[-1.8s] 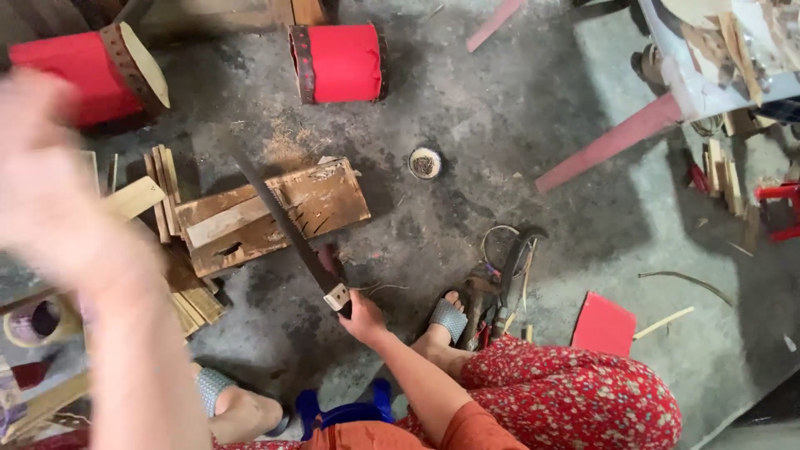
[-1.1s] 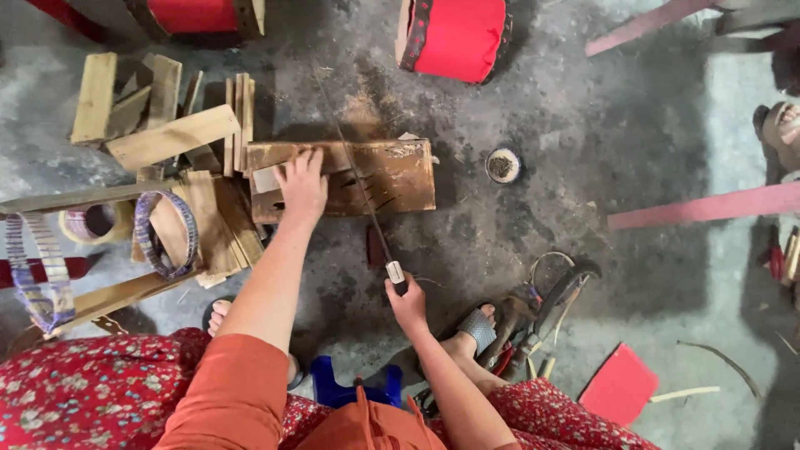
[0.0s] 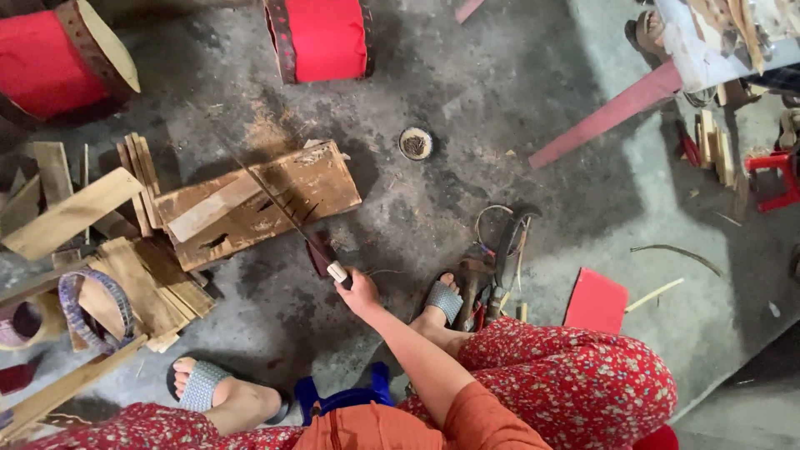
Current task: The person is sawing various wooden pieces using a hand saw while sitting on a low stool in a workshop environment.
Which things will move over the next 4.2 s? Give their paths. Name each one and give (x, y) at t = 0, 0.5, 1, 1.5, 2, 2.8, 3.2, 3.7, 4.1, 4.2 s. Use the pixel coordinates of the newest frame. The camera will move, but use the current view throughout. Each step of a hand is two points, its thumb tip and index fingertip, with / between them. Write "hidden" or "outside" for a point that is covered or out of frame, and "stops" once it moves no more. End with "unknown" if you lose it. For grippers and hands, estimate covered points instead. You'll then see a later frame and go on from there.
right hand: (336, 284)/(343, 272) (335, 285)/(342, 273) (337, 286)/(343, 273) (335, 284)/(341, 278) (337, 274)/(344, 270) (330, 268)/(339, 266) stops

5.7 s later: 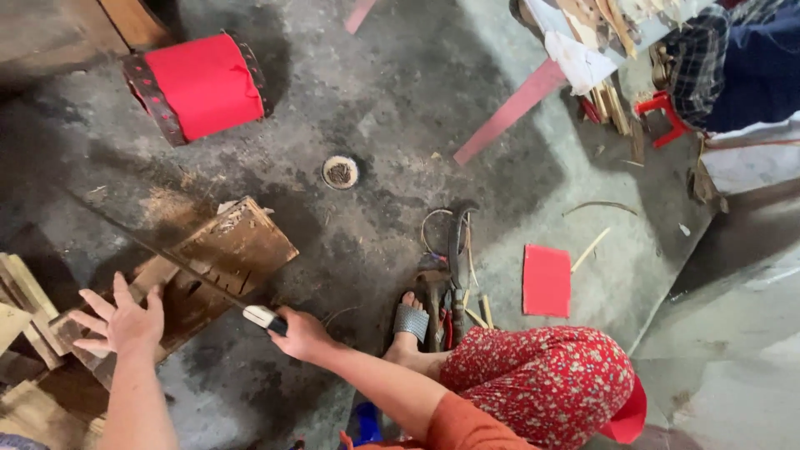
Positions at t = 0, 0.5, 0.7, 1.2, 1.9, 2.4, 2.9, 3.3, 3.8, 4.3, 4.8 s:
hand saw: (194, 273) (198, 281) (242, 293) (218, 278) (203, 271) (217, 283) (232, 295) (224, 283) (232, 292) (234, 286) (213, 277)
thin pale wooden slat: (135, 292) (136, 294) (130, 297) (123, 302) (129, 305) (131, 309) (126, 305) stops
right hand: (271, 332)/(277, 318) (279, 337)/(281, 323) (295, 343)/(298, 328) (268, 327)/(281, 318) (263, 330)/(279, 318) (273, 339)/(286, 322) (283, 352)/(291, 341) (278, 343)/(292, 327) (290, 349)/(297, 345) (286, 344)/(300, 333) (275, 333)/(285, 326)

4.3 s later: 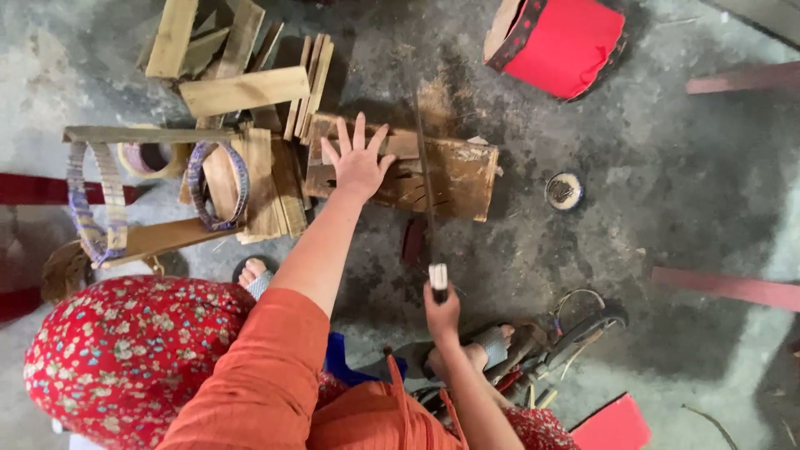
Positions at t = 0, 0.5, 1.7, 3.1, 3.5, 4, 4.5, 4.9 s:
hand saw: (429, 200) (425, 181) (425, 201) (426, 215) (426, 202) (426, 212) (426, 198) (425, 174)
right hand: (424, 276)/(433, 277) (424, 260)/(431, 261) (424, 282)/(432, 280) (425, 288)/(433, 288) (421, 285)/(433, 285) (424, 285)/(430, 285) (430, 278)/(433, 281) (423, 255)/(429, 262)

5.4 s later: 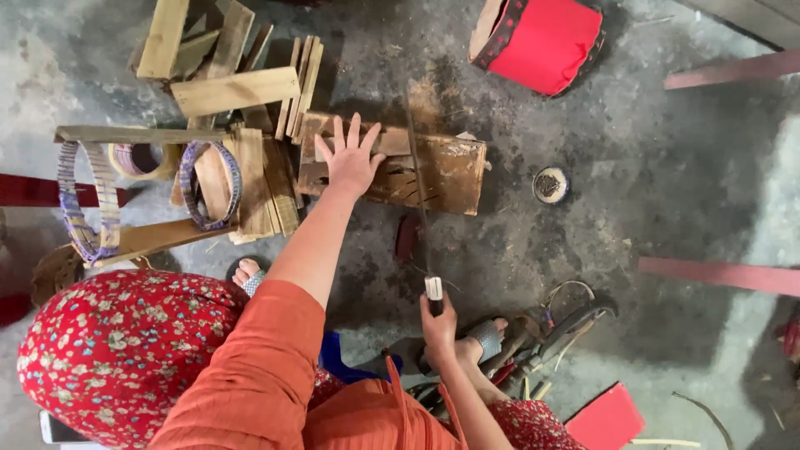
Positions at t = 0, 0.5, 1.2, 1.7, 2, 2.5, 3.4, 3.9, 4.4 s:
hand saw: (422, 210) (423, 207) (413, 153) (415, 169) (415, 162) (413, 148) (415, 164) (414, 146) (416, 148)
right hand: (422, 292)/(434, 289) (424, 280)/(433, 278) (412, 239)/(418, 246) (409, 254)/(423, 255) (414, 241)/(420, 246) (411, 233)/(418, 238) (415, 244)/(423, 250) (413, 231)/(422, 233) (415, 235)/(422, 245)

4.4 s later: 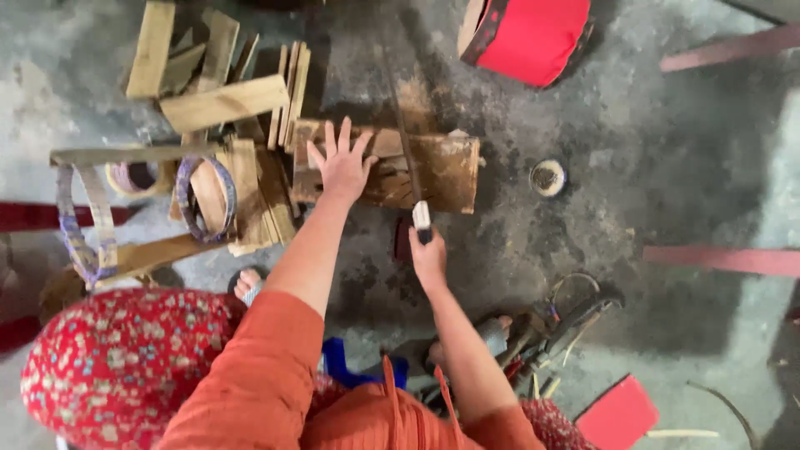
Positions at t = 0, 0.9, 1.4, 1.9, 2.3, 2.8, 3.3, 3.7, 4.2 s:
hand saw: (408, 150) (403, 140) (406, 158) (411, 172) (405, 152) (410, 173) (410, 159) (413, 153) (401, 159)
left hand: (373, 161)/(369, 142) (371, 158)/(368, 138) (373, 158)/(369, 139) (375, 157)/(370, 137) (373, 156)/(368, 137) (373, 159)/(369, 139) (373, 161)/(370, 140) (376, 157)/(372, 136) (361, 128)/(354, 128)
right hand: (411, 237)/(419, 246) (409, 230)/(414, 239) (409, 239)/(420, 243) (414, 254)/(423, 256) (409, 236)/(420, 242) (412, 254)/(423, 257) (411, 242)/(418, 251) (413, 237)/(412, 256) (405, 233)/(410, 235)

